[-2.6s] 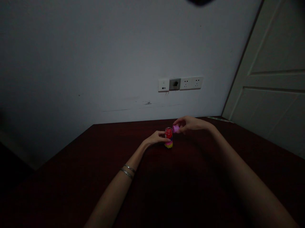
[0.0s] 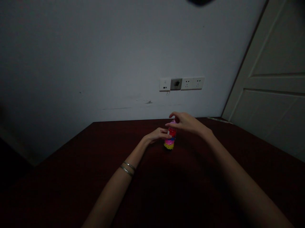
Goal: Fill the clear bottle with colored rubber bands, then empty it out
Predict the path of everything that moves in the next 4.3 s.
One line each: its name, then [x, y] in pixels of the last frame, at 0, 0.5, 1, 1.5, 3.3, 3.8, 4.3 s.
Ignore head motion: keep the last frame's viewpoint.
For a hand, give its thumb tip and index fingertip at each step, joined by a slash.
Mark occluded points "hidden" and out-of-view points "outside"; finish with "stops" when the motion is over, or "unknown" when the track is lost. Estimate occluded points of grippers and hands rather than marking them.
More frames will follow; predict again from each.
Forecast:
clear bottle of colored rubber bands: [170, 137] [167, 137] [170, 139] [166, 139] [167, 131] [212, 122] [220, 129]
pink bottle cap: [173, 124] [168, 124] [170, 125] [165, 124] [169, 120] [215, 113] [223, 120]
red rubber bands: [172, 132] [167, 132] [170, 135] [165, 133] [168, 127] [213, 119] hidden
blue rubber bands: hidden [167, 137] [170, 140] [166, 138] [167, 131] hidden hidden
left hand: [172, 137]/[174, 136] [166, 136]/[172, 135] [167, 139]/[173, 136] [163, 137]/[170, 135] [164, 131]/[166, 126] [157, 130]/[157, 126] [155, 132]/[156, 129]
right hand: [168, 125]/[167, 119] [172, 128]/[164, 122] [163, 129]/[159, 115] [166, 129]/[161, 114] [169, 126]/[171, 113] [210, 118]/[222, 108] [218, 124]/[228, 116]

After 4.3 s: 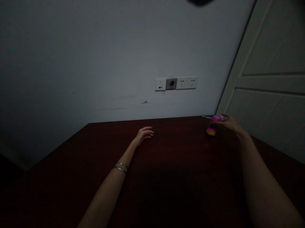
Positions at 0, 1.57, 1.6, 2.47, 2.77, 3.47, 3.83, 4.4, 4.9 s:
left hand: [151, 132]/[152, 128] [150, 133]/[152, 131] [150, 133]/[152, 131] [150, 137]/[150, 133] stops
right hand: [212, 123]/[220, 114] [202, 113]/[216, 101] [198, 114]/[210, 102] [162, 137]/[162, 134] [163, 138]/[163, 134] [163, 138]/[161, 130] [181, 114]/[181, 107] [211, 111]/[221, 109] [211, 111]/[216, 113]

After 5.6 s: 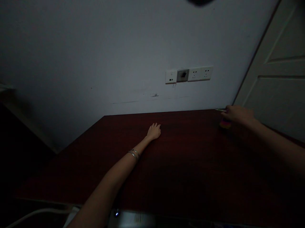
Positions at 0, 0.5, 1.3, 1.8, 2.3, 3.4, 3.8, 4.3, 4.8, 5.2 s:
clear bottle of colored rubber bands: [226, 122] [215, 120] [146, 125] [137, 131] [137, 130] [132, 131] [130, 131] [129, 132] [127, 129] [133, 133]
pink bottle cap: [228, 111] [217, 110] [146, 113] [138, 119] [138, 118] [133, 118] [127, 122] [125, 123] [125, 119] [130, 122]
left hand: [160, 129]/[160, 125] [160, 129]/[160, 125] [153, 126]/[151, 122] [142, 133]/[143, 132] [142, 133]/[143, 131] [138, 134]/[138, 132] [137, 131]/[136, 127] [135, 132]/[133, 130] [134, 130]/[133, 126] [139, 131]/[138, 126]
right hand: [221, 113]/[227, 112] [211, 113]/[216, 110] [143, 114]/[147, 116] [134, 121]/[139, 122] [132, 120]/[131, 120] [133, 124]/[130, 122] [130, 126]/[125, 122] [128, 127]/[122, 121] [131, 122]/[123, 117] [125, 126]/[123, 117]

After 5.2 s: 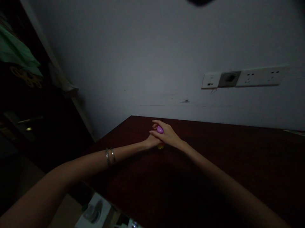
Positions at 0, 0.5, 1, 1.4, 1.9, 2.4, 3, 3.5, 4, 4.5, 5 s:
clear bottle of colored rubber bands: [161, 141] [157, 136] [153, 121] [152, 122] [157, 126] [159, 130] [154, 134] [155, 132] [157, 127] [156, 128] [158, 129]
pink bottle cap: [160, 130] [166, 121] [173, 138] stops
red rubber bands: [156, 131] [157, 131] [152, 115] [153, 118] [153, 121] [157, 133] [155, 139] [155, 138] [157, 133] [155, 134] [158, 135]
blue rubber bands: hidden hidden hidden [151, 121] [158, 126] [158, 131] [154, 136] [155, 136] [156, 130] [155, 131] [158, 131]
left hand: [166, 139]/[165, 133] [162, 137]/[162, 134] [158, 120]/[157, 117] [152, 117]/[150, 118] [159, 120]/[157, 121] [138, 121]/[143, 122] [143, 126]/[145, 125] [145, 127]/[146, 126] stops
right hand: [153, 132]/[152, 122] [165, 127]/[162, 121] [174, 140]/[168, 136] [170, 133]/[167, 126] [161, 132]/[160, 126] [162, 127]/[161, 122] [154, 132]/[152, 124] [155, 132]/[153, 125] [157, 125]/[156, 117] stops

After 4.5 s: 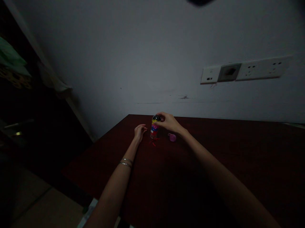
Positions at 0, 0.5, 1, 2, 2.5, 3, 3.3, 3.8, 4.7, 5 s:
clear bottle of colored rubber bands: [154, 127] [157, 128] [156, 125] [158, 127] [158, 126] [152, 123] [150, 124] [148, 125] [148, 124] [145, 124]
red rubber bands: [154, 134] [157, 135] [157, 133] [155, 143] stops
blue rubber bands: [154, 130] [156, 130] [156, 128] hidden hidden [153, 125] [149, 123] [148, 124] stops
left hand: [144, 127]/[145, 125] [144, 128]/[145, 125] [145, 128]/[145, 125] [160, 130]/[160, 124] [158, 129]/[158, 124] [154, 121]/[153, 120] [148, 121]/[149, 122] [146, 122]/[148, 123] [147, 121]/[148, 122] [144, 121]/[145, 122]
right hand: [155, 124]/[155, 117] [156, 124]/[156, 118] [156, 123]/[156, 115] [156, 125]/[155, 118] [155, 126]/[156, 117] [158, 120]/[159, 114] [161, 127]/[159, 127] [160, 139]/[152, 127] [158, 140]/[152, 129] [161, 138]/[154, 128]

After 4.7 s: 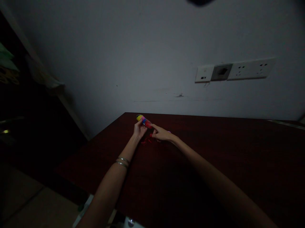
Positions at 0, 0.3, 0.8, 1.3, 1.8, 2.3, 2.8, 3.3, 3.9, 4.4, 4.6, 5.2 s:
blue rubber bands: [144, 121] [142, 122] [151, 124] [148, 123] [145, 124] [151, 124] [149, 125] [150, 127] [151, 126] [149, 129] [148, 131] [150, 138]
left hand: [143, 119]/[144, 119] [140, 119]/[141, 120] [149, 120]/[150, 120] [144, 119]/[146, 120] [142, 120]/[144, 120] [149, 121]/[150, 120] [145, 120]/[146, 121] [147, 120]/[149, 121] [147, 118]/[151, 118] [144, 119]/[146, 122] [141, 119]/[143, 122] [150, 119]/[153, 118]
right hand: [153, 137]/[148, 126] [156, 135]/[150, 126] [152, 137]/[152, 120] [154, 137]/[150, 124] [155, 137]/[150, 124] [155, 135]/[151, 122] [153, 136]/[149, 127] [152, 138]/[150, 123] [153, 136]/[150, 123] [153, 139]/[148, 127] [155, 137]/[147, 127] [153, 136]/[152, 121]

